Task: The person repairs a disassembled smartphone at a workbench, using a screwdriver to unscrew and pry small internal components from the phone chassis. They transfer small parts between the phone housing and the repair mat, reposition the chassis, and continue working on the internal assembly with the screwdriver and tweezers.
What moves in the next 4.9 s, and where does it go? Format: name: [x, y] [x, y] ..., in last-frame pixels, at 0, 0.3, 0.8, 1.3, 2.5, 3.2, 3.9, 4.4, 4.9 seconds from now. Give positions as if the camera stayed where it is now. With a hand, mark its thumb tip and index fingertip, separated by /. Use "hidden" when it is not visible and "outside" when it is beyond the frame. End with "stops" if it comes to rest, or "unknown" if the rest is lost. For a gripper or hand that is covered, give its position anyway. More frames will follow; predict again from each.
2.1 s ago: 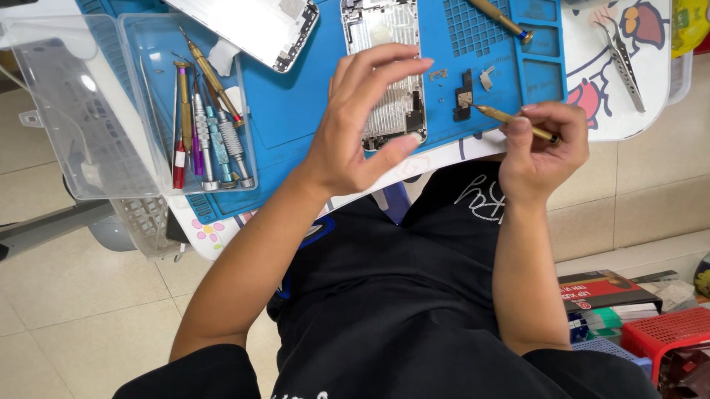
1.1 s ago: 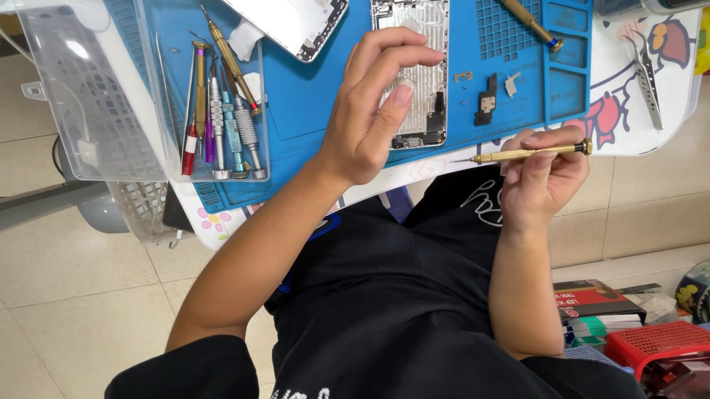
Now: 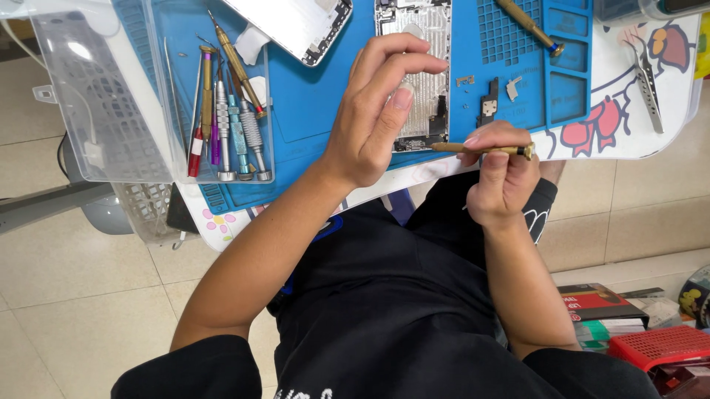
gold precision screwdriver: [475, 149] [453, 144] [453, 137] [447, 135] [423, 149] [417, 148] [420, 147] [419, 145] [426, 144]
right hand: [497, 155]/[478, 140] [473, 152]/[457, 132] [470, 142]/[454, 132] [460, 138]/[446, 129] [395, 148]/[425, 145] [405, 156]/[425, 137] [407, 157]/[430, 147] [400, 154]/[426, 144] [405, 152]/[429, 140]

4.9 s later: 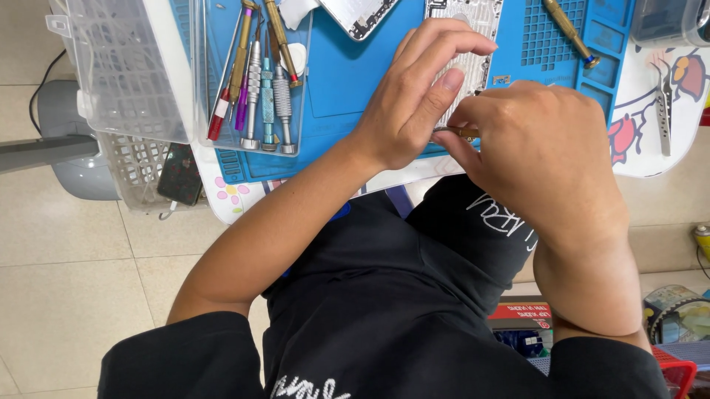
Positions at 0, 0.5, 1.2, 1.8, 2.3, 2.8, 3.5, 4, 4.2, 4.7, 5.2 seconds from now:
gold precision screwdriver: [465, 132] [468, 132] [503, 137] [532, 140] [532, 157] [528, 155] [537, 155] [552, 150] [545, 148] [499, 145] [479, 138]
left hand: [455, 76]/[481, 56] [459, 76]/[481, 56] [459, 75]/[483, 55] [461, 75]/[484, 61] [456, 140]/[492, 118] [462, 146]/[482, 125] [462, 147]/[488, 122] [451, 61]/[453, 96] [469, 81]/[439, 93] [469, 75]/[430, 80] [476, 83]/[429, 89]
right hand: [442, 139]/[468, 129] [444, 141]/[468, 130] [465, 148]/[447, 144] [512, 147]/[517, 118] [526, 148]/[531, 149] [520, 144]/[526, 141] [535, 146]/[537, 145] [567, 148]/[559, 153] [550, 147]/[555, 149] [515, 152]/[499, 140] [486, 147]/[475, 133]

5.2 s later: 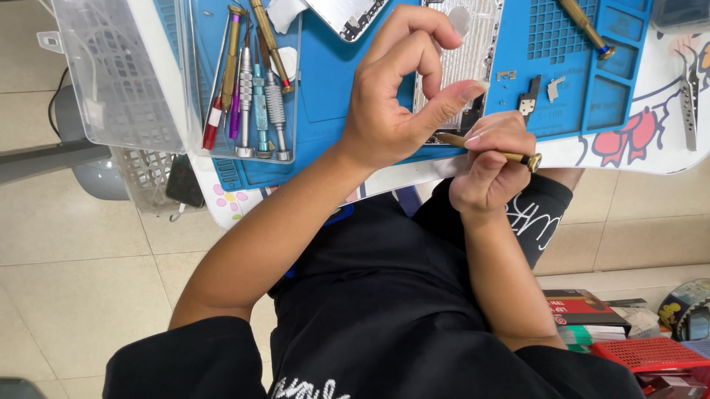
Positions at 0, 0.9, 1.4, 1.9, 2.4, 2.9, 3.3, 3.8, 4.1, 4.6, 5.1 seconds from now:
gold precision screwdriver: [484, 147] [472, 150] [473, 151] [460, 152] hidden hidden hidden hidden hidden hidden hidden
left hand: [478, 93]/[428, 98] [466, 79]/[415, 101] [468, 80]/[416, 98] [466, 80]/[412, 103] [447, 70]/[410, 94] [453, 71]/[435, 72] [451, 71]/[433, 76] [450, 69]/[434, 74] [452, 71]/[428, 82] [450, 70]/[430, 79] [446, 62]/[416, 90]
right hand: [490, 159]/[479, 140] [466, 154]/[461, 141] [465, 154]/[462, 140] [427, 146]/[435, 133] [417, 145]/[450, 143] [425, 158]/[428, 137] [440, 145]/[430, 134] [419, 157]/[431, 141] [461, 155]/[431, 134] [443, 149]/[427, 137] [450, 156]/[430, 136]

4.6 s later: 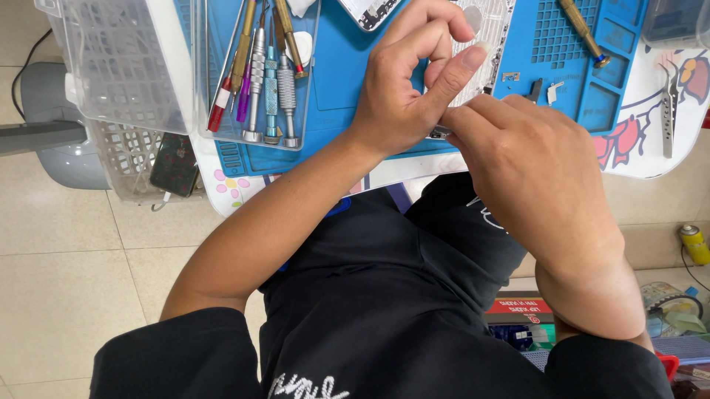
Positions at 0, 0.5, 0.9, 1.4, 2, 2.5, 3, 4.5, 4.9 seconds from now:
gold precision screwdriver: hidden hidden [605, 146] outside outside [685, 374] [647, 237] [633, 100] [633, 103]
left hand: [477, 57]/[453, 67] [472, 50]/[438, 77] [480, 58]/[460, 83] [620, 190]/[610, 183] outside/[575, 395] [503, 333]/[505, 325] [500, 206]/[514, 192] [523, 122]/[540, 87] [520, 121]/[536, 86]
right hand: [464, 133]/[450, 120] [470, 139]/[455, 117] [568, 155]/[595, 120] [698, 245]/outside [659, 357]/[654, 343] [638, 317]/[632, 301] [591, 219]/[601, 212] [581, 119]/[589, 123] [579, 121]/[587, 125]

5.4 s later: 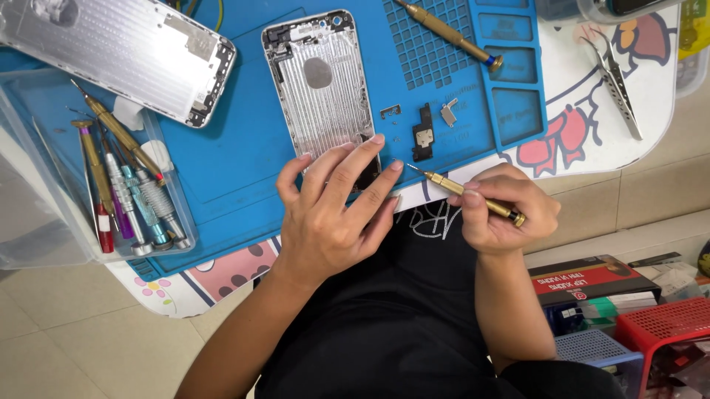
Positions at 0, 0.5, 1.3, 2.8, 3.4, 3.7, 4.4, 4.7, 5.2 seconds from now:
gold precision screwdriver: [468, 193] [483, 199] [523, 209] [550, 131] stops
silver phone chassis with ribbed interior: [322, 102] [322, 102] [322, 102] [322, 102] [322, 102] [342, 127] [348, 121] [343, 126] [332, 165]
curved metal tweezers: [616, 85] [616, 85] [616, 85] [603, 116] [422, 204] [435, 198] [400, 186] [409, 192] [433, 193]
left hand: [391, 196]/[395, 163] [386, 233]/[379, 190] [322, 284]/[316, 266] [408, 344]/[420, 337] [308, 193]/[272, 141] [315, 172]/[277, 121] [315, 168]/[292, 121] [307, 169]/[271, 95] [296, 220]/[291, 179]
right hand: [469, 183]/[479, 181] [485, 186]/[492, 189] [516, 207]/[538, 207] [619, 158]/[642, 152] [442, 240]/[442, 220] [455, 235]/[461, 212] [425, 218]/[413, 213] [433, 226]/[421, 219] [461, 235]/[450, 227]

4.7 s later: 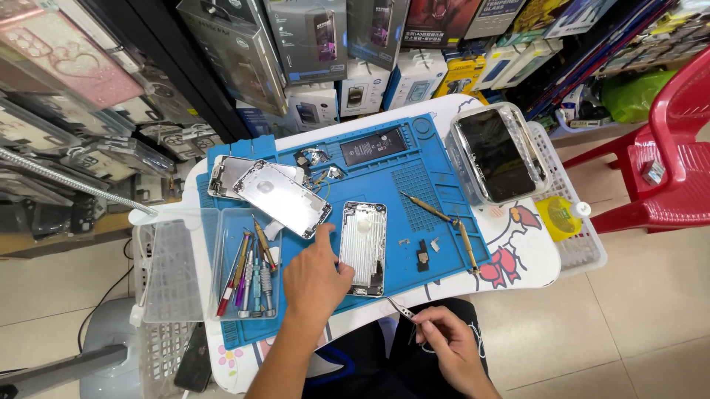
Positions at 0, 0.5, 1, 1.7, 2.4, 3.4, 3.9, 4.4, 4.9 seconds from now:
silver phone chassis with ribbed interior: [363, 249] [358, 283] [404, 395] outside outside outside outside [486, 364] [471, 358]
curved metal tweezers: [406, 313] [426, 321] [479, 344] outside [528, 359] [532, 384] outside outside outside
left hand: [342, 267]/[328, 227] [335, 295]/[332, 273] [361, 391]/[367, 354] outside [422, 382]/[490, 397] [417, 363]/[475, 389] [448, 351]/[528, 374] [430, 328]/[486, 336] [428, 334]/[479, 368]
right hand: [425, 325]/[416, 321] [448, 335]/[438, 329] [484, 371]/[478, 357] outside outside/[528, 383] outside/[517, 374] outside/[546, 396] outside/[476, 398] outside/[453, 391]

